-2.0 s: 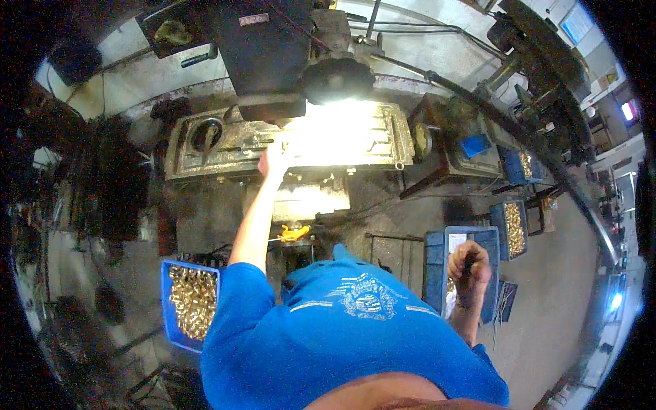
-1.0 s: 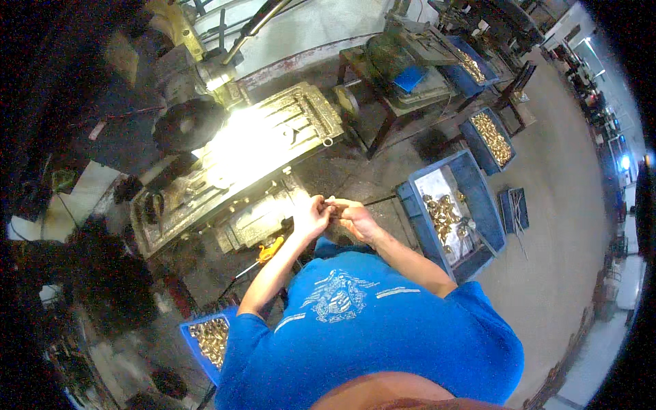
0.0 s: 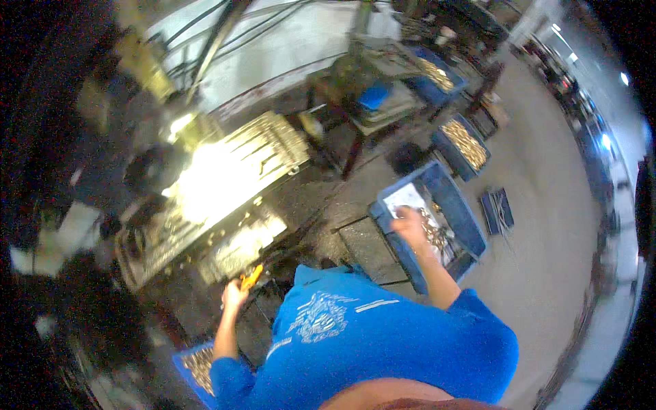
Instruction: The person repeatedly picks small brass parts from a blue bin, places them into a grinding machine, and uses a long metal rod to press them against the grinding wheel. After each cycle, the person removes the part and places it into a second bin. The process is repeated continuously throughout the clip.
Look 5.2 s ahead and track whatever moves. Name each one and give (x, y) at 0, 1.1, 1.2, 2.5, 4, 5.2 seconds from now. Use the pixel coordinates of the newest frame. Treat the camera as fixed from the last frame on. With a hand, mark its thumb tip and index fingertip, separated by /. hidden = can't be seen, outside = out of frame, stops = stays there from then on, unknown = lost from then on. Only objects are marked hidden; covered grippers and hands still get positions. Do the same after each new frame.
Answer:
yellow-handled screwdriver: (248, 281) (237, 237) (234, 237) (251, 281) (243, 286) (243, 286)
small brass part: hidden hidden hidden hidden (223, 255) (247, 241)
left hand: (247, 289)/(241, 285) (222, 285)/(222, 279) (221, 287)/(222, 281) (248, 285)/(245, 281) (222, 257)/(223, 246) (250, 247)/(243, 239)
right hand: (394, 223)/(395, 214) (264, 243)/(269, 235) (259, 241)/(264, 233) (309, 253)/(299, 248) (258, 274)/(226, 263) (265, 246)/(242, 233)

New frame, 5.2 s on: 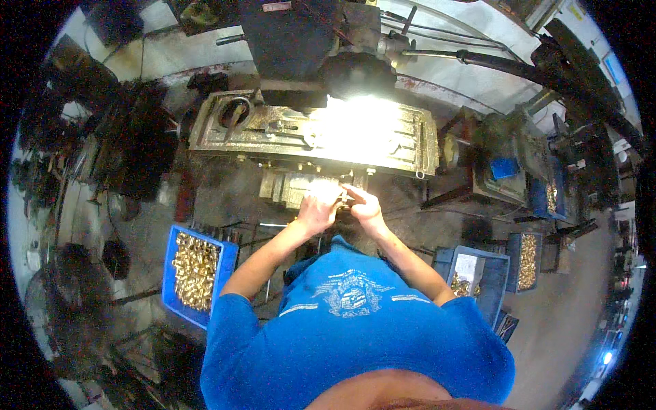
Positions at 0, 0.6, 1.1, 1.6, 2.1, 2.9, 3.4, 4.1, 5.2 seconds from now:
long metal lever with black grip: (512, 68) (512, 68) (512, 68) (434, 155) (420, 176) (402, 172) (400, 170) stops
small brass part: (342, 195) (308, 133) (302, 138) (303, 136) (307, 133) hidden hidden hidden hidden
left hand: (341, 202)/(342, 191) (321, 135)/(315, 132) (314, 140)/(300, 143) (320, 139)/(303, 146) (319, 137)/(302, 145) (317, 134)/(302, 144) (316, 136)/(305, 135) stops
right hand: (353, 211)/(343, 185) (397, 245)/(394, 231) (520, 222)/(549, 186) (466, 344)/(492, 282) (410, 270)/(414, 265) (394, 260)/(400, 259) (392, 253)/(398, 253) (392, 246)/(396, 247) (390, 241)/(393, 240)

